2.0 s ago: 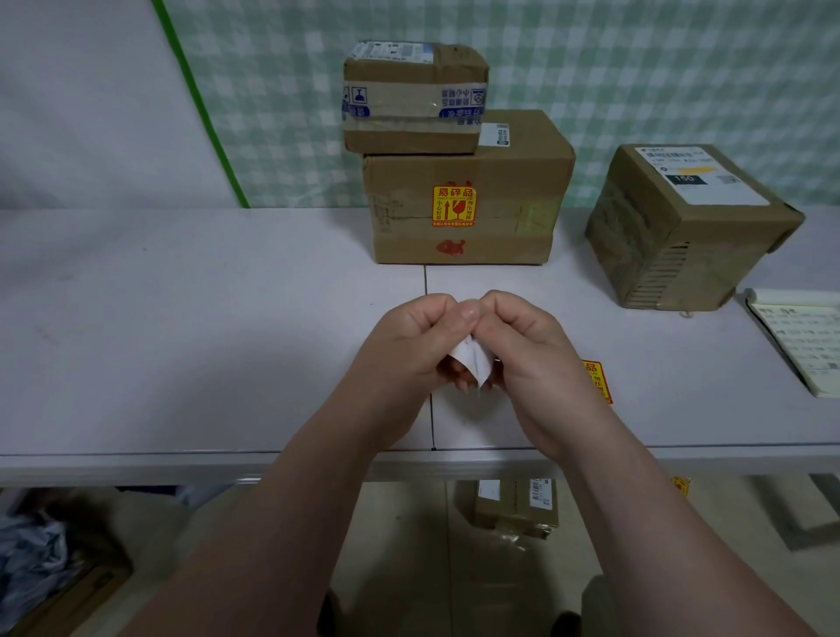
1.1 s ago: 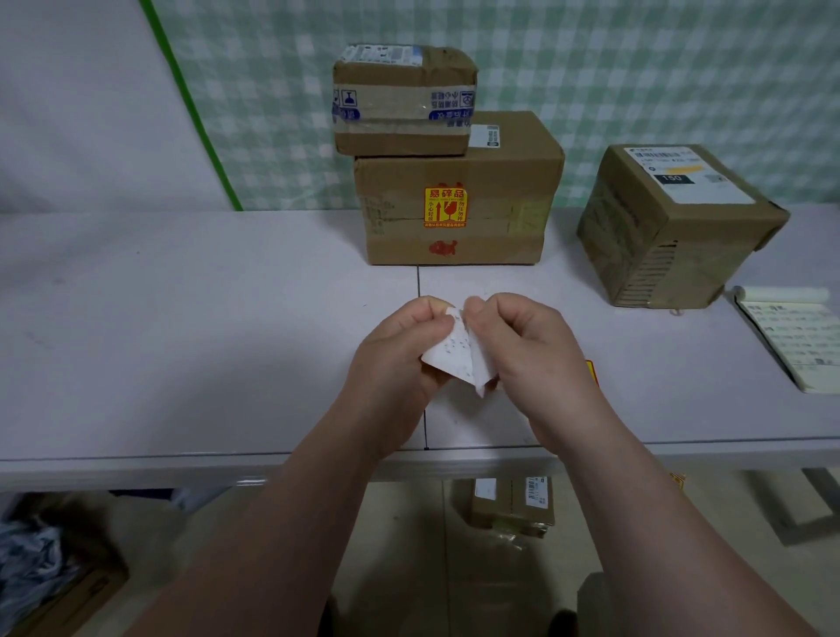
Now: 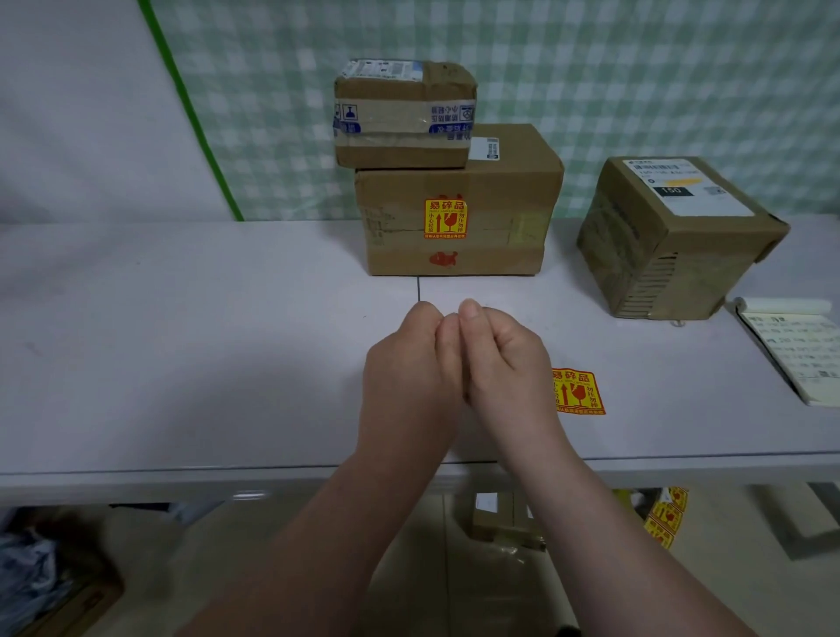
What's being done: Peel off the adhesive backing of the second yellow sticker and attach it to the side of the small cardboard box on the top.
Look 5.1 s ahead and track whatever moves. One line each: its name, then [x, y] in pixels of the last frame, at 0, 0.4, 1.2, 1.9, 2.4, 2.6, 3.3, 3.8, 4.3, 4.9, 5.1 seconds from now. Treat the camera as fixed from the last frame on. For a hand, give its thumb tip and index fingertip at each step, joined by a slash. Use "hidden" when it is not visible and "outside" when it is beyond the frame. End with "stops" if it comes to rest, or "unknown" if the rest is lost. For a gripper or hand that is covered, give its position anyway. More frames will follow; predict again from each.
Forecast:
yellow fragile sticker: hidden hidden [474, 298] [434, 336] [449, 341] [452, 340] [441, 367] [449, 354] [435, 335] [434, 323] [438, 323]
white backing paper piece: hidden hidden hidden [460, 342] [486, 328] [492, 328] [479, 369] [479, 371] [470, 389] stops
left hand: [450, 309]/[445, 359] [448, 307]/[442, 343] [482, 307]/[485, 297] [441, 316]/[449, 306] [438, 302]/[442, 312] [438, 300]/[442, 311] [454, 336]/[454, 331] [456, 325]/[452, 333] [445, 321]/[432, 318] [443, 322]/[431, 299] [448, 324]/[425, 290]
right hand: [467, 300]/[454, 358] [484, 316]/[474, 370] [485, 300]/[467, 303] [453, 325]/[433, 325] [485, 311]/[473, 330] [490, 308]/[481, 322] [461, 330]/[445, 319] [472, 320]/[471, 312] [467, 312]/[480, 295] [441, 343]/[462, 321] [438, 346]/[454, 324]

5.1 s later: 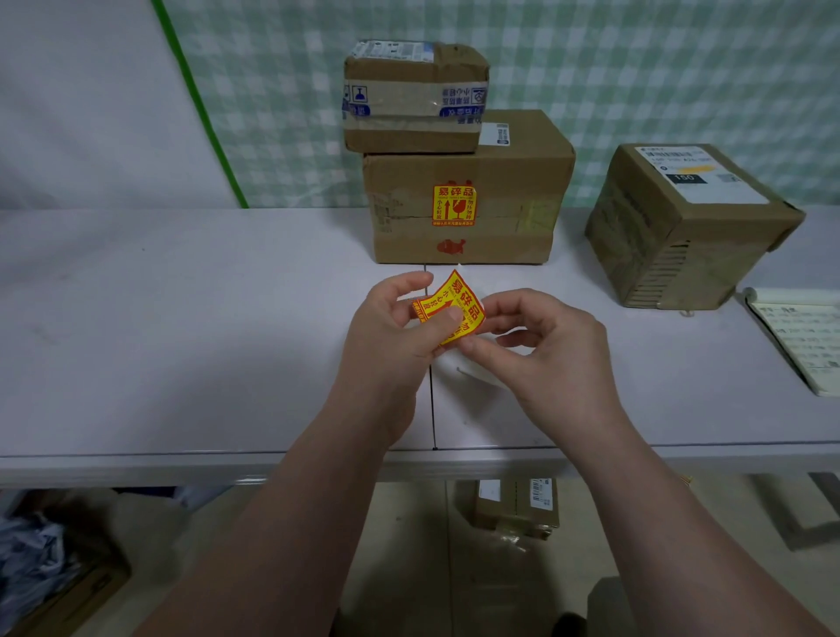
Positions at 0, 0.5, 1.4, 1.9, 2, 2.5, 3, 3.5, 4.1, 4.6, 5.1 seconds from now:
yellow fragile sticker: [449, 309] [458, 306] [473, 300] [472, 310] [471, 310] [465, 323] [465, 324] [462, 335] [467, 319] [452, 322] [454, 317]
white backing paper piece: hidden hidden hidden [485, 304] [485, 303] [488, 306] [503, 297] [498, 298] [522, 283] [537, 281] [514, 331]
left hand: [458, 310]/[436, 276] [473, 318]/[476, 310] [478, 307]/[480, 321] [460, 297]/[468, 311] [459, 296]/[470, 308] [483, 322]/[493, 297] [475, 323]/[475, 309] [458, 332]/[482, 321] [480, 309]/[500, 303] [464, 312]/[482, 310] [476, 319]/[484, 299]
right hand: [449, 331]/[466, 309] [471, 320]/[470, 318] [481, 307]/[471, 308] [486, 302]/[480, 308] [488, 303]/[482, 309] [485, 305]/[480, 300] [503, 299]/[496, 313] [490, 301]/[476, 309] [503, 298]/[478, 293] [530, 284]/[510, 298] [527, 302]/[550, 275]

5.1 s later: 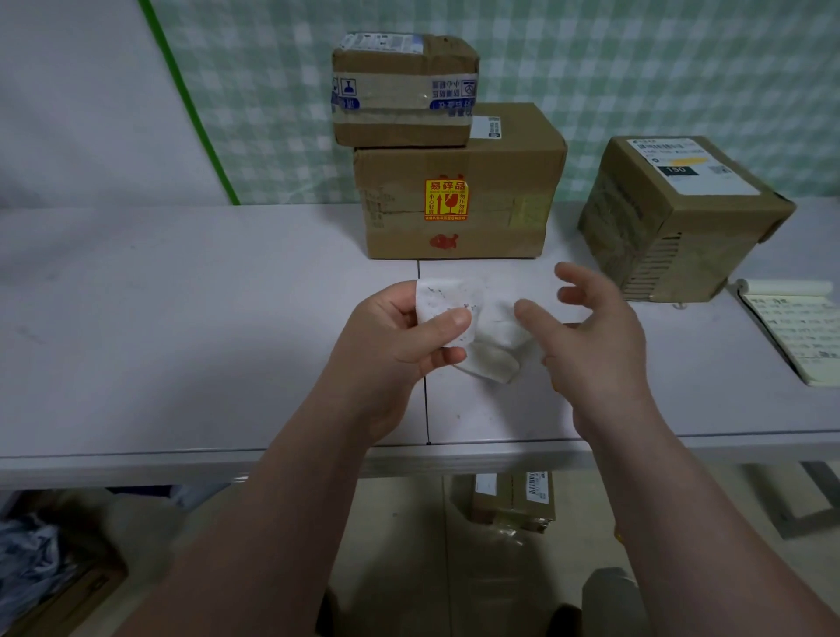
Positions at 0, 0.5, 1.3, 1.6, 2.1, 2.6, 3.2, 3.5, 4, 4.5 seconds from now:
yellow fragile sticker: [445, 311] [485, 313] [482, 320] [476, 321] [486, 294] [487, 313] [475, 308] [481, 320] [471, 302] [463, 304]
left hand: [467, 313]/[475, 292] [451, 311]/[468, 306] [457, 318]/[476, 318] [476, 348]/[492, 329] [481, 313]/[484, 314] [474, 315]/[485, 335] [475, 317]/[487, 338] [473, 316]/[488, 334] [462, 304]/[483, 316] [441, 297]/[467, 312]
right hand: [519, 296]/[542, 268] [501, 306]/[495, 322] [500, 316]/[504, 326] [502, 316]/[503, 325] [478, 327]/[476, 335] [483, 332]/[480, 338] [476, 308]/[474, 334] [491, 308]/[496, 332] [515, 275]/[509, 300] [511, 307]/[513, 296]

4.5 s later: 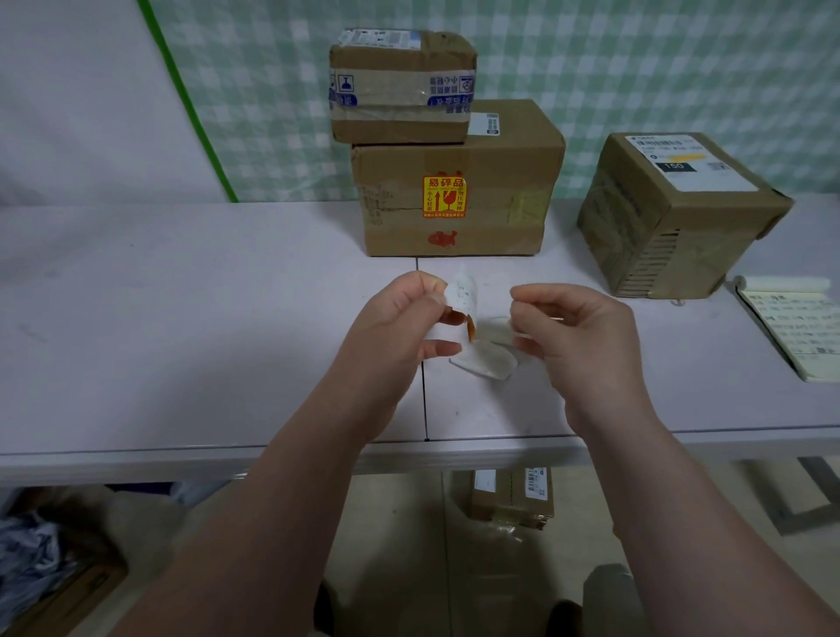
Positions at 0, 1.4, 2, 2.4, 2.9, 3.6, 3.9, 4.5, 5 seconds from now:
yellow fragile sticker: [461, 301] [451, 313] [396, 107] [393, 103] [399, 94] [397, 85] [395, 87] [406, 69] [407, 71]
small cardboard box with blue-printed tape: [402, 87] [402, 87] [402, 87] [402, 87] [402, 87] [402, 87] [406, 74] [416, 74] [416, 75]
left hand: [440, 293]/[465, 309] [432, 327]/[441, 281] [366, 132]/[382, 83] [357, 119]/[375, 81] [366, 105]/[377, 67] [380, 93]/[378, 64] [394, 57]/[346, 25] [391, 24]/[346, 22] [415, 93]/[344, 24]
right hand: [509, 304]/[511, 292] [477, 303]/[471, 289] [421, 113]/[414, 82] [421, 105]/[414, 81] [424, 99]/[418, 73] [415, 70]/[470, 35] [392, 42]/[456, 42] [424, 24]/[464, 41] [406, 89]/[460, 47]

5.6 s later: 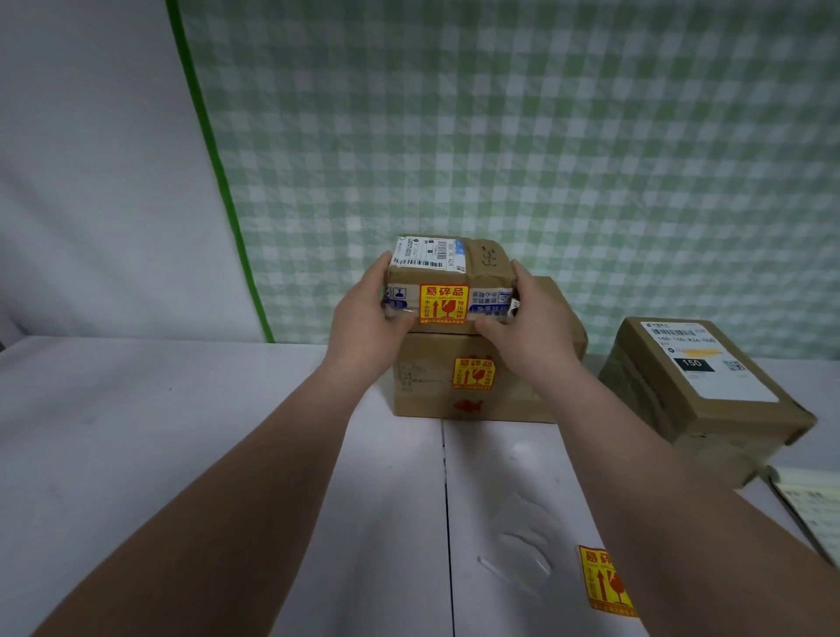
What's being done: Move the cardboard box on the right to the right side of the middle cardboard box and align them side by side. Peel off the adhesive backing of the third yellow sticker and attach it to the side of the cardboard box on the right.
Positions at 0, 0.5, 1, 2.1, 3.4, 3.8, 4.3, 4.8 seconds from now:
yellow fragile sticker: [609, 580] [609, 580] [609, 580] [609, 580] [609, 580] [609, 580] [606, 590] [659, 606]
torn cardboard box with white 150 label: [702, 397] [706, 404] [694, 400] [686, 464] [453, 514] [448, 499] [438, 508] [439, 513]
left hand: [418, 309]/[398, 248] [468, 366]/[479, 334] [577, 583]/[548, 494] [720, 545]/[588, 417] [394, 598]/[397, 506] [416, 572]/[409, 494] [424, 567]/[404, 524] [568, 623]/[593, 608]
right hand: [475, 311]/[500, 258] [637, 379]/[671, 344] [663, 424]/[721, 401] outside [541, 533]/[532, 501] [541, 492]/[524, 467] [620, 574]/[610, 531] [636, 579]/[644, 576]

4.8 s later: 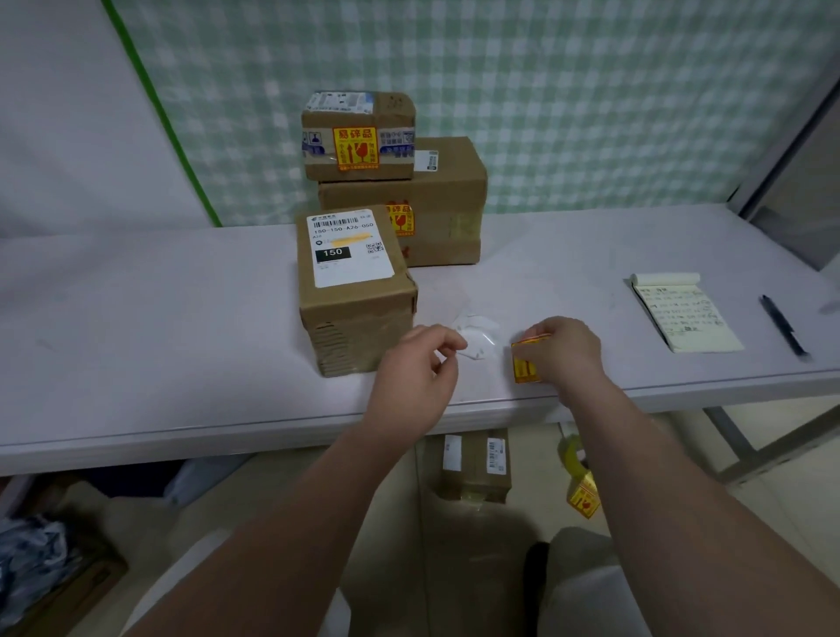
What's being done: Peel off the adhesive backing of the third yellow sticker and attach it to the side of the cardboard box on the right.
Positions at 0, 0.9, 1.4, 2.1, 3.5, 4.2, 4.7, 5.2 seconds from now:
yellow fragile sticker: [530, 360] [431, 391] [414, 421] [404, 408] [407, 406] hidden hidden [442, 413]
left hand: [451, 353]/[468, 343] [413, 381]/[431, 361] [415, 389]/[427, 367] [416, 372]/[414, 360] [426, 377]/[423, 366] [437, 400]/[444, 417] [434, 403]/[444, 417] [439, 403]/[453, 425]
right hand: [515, 345]/[520, 342] [466, 368]/[458, 374] [445, 402]/[441, 409] [443, 411]/[435, 418] [439, 417]/[432, 427] [446, 410]/[440, 415] [442, 412]/[437, 420] [445, 401]/[445, 417]

